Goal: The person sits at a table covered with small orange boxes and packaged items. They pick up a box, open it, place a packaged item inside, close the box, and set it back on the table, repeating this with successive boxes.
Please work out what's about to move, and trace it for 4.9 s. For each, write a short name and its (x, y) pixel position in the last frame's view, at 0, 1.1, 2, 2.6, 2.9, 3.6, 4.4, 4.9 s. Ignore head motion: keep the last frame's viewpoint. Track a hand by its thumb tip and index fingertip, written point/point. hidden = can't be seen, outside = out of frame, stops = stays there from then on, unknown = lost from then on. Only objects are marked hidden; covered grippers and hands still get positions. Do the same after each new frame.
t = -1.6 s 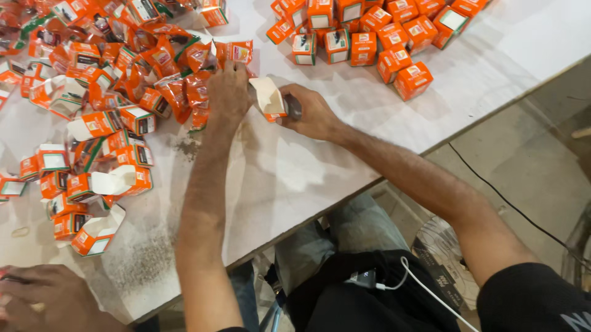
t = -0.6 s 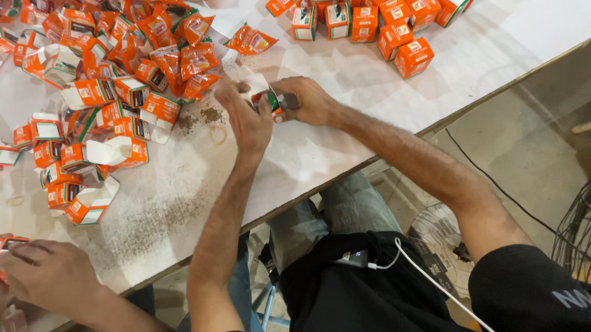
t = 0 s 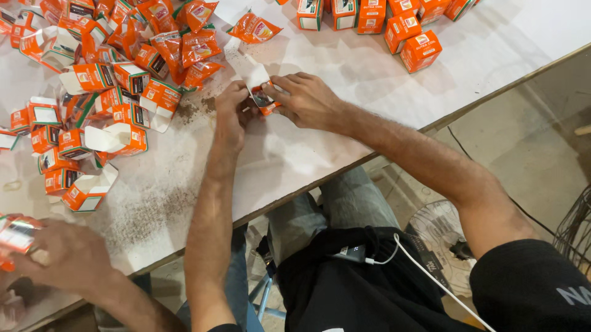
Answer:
small orange box: (263, 96) (275, 99) (308, 47) stops
small orange box: (160, 100) (160, 100) (286, 82) (287, 110) (289, 112) (277, 112) (277, 111) (278, 99)
orange plastic packet: (254, 29) (254, 29) (258, 44) (280, 112) (278, 112) hidden hidden hidden
left hand: (246, 94)/(254, 89) (254, 116)/(244, 104) (255, 66)/(267, 34) (279, 108)/(270, 100) (286, 116)/(277, 105) (269, 110)/(274, 103) (274, 116)/(272, 109) (267, 144)/(260, 124)
right hand: (277, 114)/(266, 88) (290, 104)/(282, 87) (283, 93)/(288, 57) (286, 123)/(278, 96) (283, 126)/(281, 103) (286, 124)/(274, 102) (282, 124)/(277, 89) (294, 106)/(287, 94)

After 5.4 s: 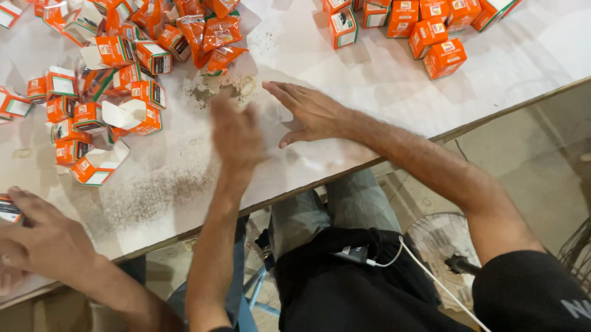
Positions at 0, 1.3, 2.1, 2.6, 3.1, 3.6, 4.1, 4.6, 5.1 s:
small orange box: hidden (298, 93) (283, 92) (288, 91) (293, 93) (343, 15) hidden hidden hidden
small orange box: (139, 116) (139, 116) (139, 116) (139, 116) (139, 116) (144, 117) (290, 82) (293, 87) (300, 92)
orange plastic packet: (223, 59) (284, 91) (281, 90) hidden hidden hidden hidden hidden hidden
orange plastic packet: (222, 30) (222, 30) (222, 30) (222, 30) (222, 30) (222, 30) (236, 25) (249, 72) (294, 88)
left hand: (248, 106)/(228, 93) (287, 104)/(284, 91) (272, 93)/(279, 85) (283, 95)/(286, 78) (294, 109)/(289, 97) (162, 122)/(140, 111) (235, 19)/(223, 0) (259, 74)/(245, 67) (293, 98)/(284, 78)
right hand: (284, 137)/(270, 85) (292, 113)/(287, 84) (299, 107)/(285, 86) (292, 107)/(298, 82) (294, 108)/(297, 78) (300, 85)/(299, 44) (294, 101)/(295, 66) (296, 110)/(291, 74) (295, 111)/(291, 78)

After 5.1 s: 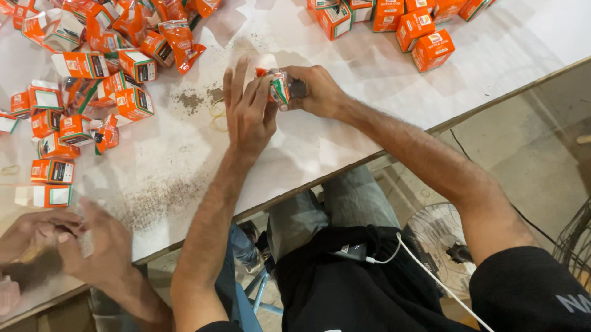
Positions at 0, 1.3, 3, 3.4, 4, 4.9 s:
small orange box: (284, 90) (273, 92) outside stops
small orange box: hidden hidden hidden (293, 54) (278, 81) (278, 88)
orange plastic packet: hidden hidden outside (218, 30) (235, 70) (274, 82)
left hand: (279, 97)/(269, 77) (267, 79)/(263, 79) (264, 8)/(266, 2) outside (240, 79)/(235, 64) (276, 84)/(269, 74)
right hand: (282, 110)/(276, 77) (284, 108)/(277, 84) (308, 50)/outside (288, 74)/(294, 41) (283, 103)/(283, 67) (276, 111)/(273, 67)

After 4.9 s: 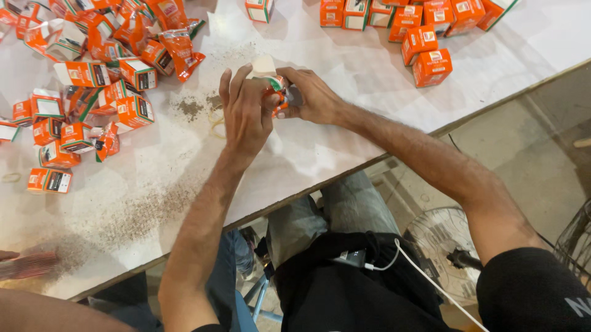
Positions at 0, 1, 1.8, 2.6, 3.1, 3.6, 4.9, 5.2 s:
small orange box: (279, 97) (275, 101) (277, 98) (289, 59) (302, 5) hidden hidden hidden
small orange box: hidden hidden hidden hidden hidden (206, 24) (280, 95) (280, 93)
left hand: (277, 93)/(270, 84) (269, 89)/(270, 84) (279, 105)/(274, 96) (263, 87)/(257, 72) (305, 4)/outside outside (273, 96)/(259, 76) (277, 97)/(273, 88)
right hand: (277, 119)/(273, 77) (280, 121)/(272, 81) (279, 112)/(287, 83) (291, 70)/(287, 39) (311, 42)/outside (325, 26)/outside (278, 120)/(276, 91) (278, 114)/(271, 69)

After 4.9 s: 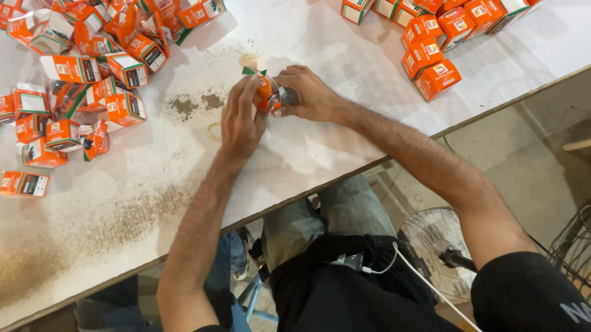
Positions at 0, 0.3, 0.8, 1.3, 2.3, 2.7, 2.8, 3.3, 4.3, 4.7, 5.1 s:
small orange box: (277, 96) (277, 94) (267, 97) (264, 96) (271, 98) (272, 97) (268, 94) hidden hidden hidden hidden
small orange box: hidden hidden hidden hidden hidden hidden hidden outside (285, 61) (272, 71) (272, 82)
orange plastic packet: hidden hidden hidden hidden hidden hidden hidden hidden (209, 16) (220, 13) (233, 71)
left hand: (271, 97)/(257, 77) (274, 98)/(271, 89) (264, 87)/(252, 85) (258, 87)/(261, 83) (264, 100)/(265, 91) (269, 112)/(269, 102) (267, 104)/(266, 93) (239, 10)/outside (200, 55)/(182, 26) (243, 31)/(227, 4) (242, 79)/(231, 72)
right hand: (275, 121)/(274, 91) (276, 115)/(269, 70) (275, 111)/(272, 66) (278, 110)/(270, 86) (274, 112)/(272, 82) (279, 111)/(270, 81) (285, 103)/(271, 71) (291, 81)/(279, 38) (275, 83)/(285, 40) (281, 94)/(276, 60) (280, 102)/(271, 71)

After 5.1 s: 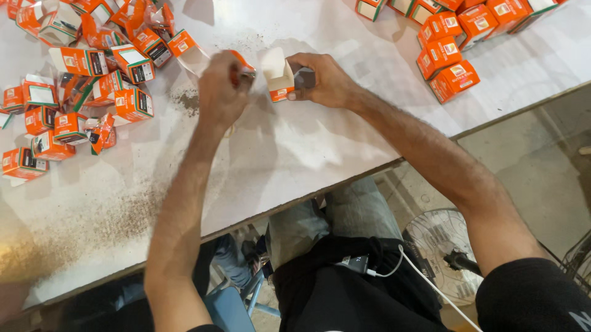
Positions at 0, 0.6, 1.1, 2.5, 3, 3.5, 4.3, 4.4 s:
small orange box: (281, 79) (290, 89) (272, 88) (277, 72) (328, 11) stops
small orange box: (187, 49) (187, 49) (187, 49) (187, 49) (277, 91) (274, 82) (284, 90) (284, 92)
orange plastic packet: (242, 67) (268, 82) (262, 78) hidden hidden hidden hidden hidden
orange plastic packet: (103, 134) (103, 134) (103, 134) (103, 134) (103, 134) (148, 131) (277, 93) (277, 92)
left hand: (250, 76)/(240, 68) (279, 86)/(273, 85) (269, 76)/(263, 78) (249, 84)/(237, 73) (240, 93)/(239, 76) (157, 146)/(139, 125) (272, 98)/(268, 88) (270, 92)/(263, 80)
right hand: (289, 100)/(280, 68) (283, 107)/(278, 73) (282, 102)/(273, 74) (295, 82)/(293, 67) (272, 106)/(264, 67) (277, 100)/(271, 62) (278, 114)/(274, 77) (278, 114)/(274, 79)

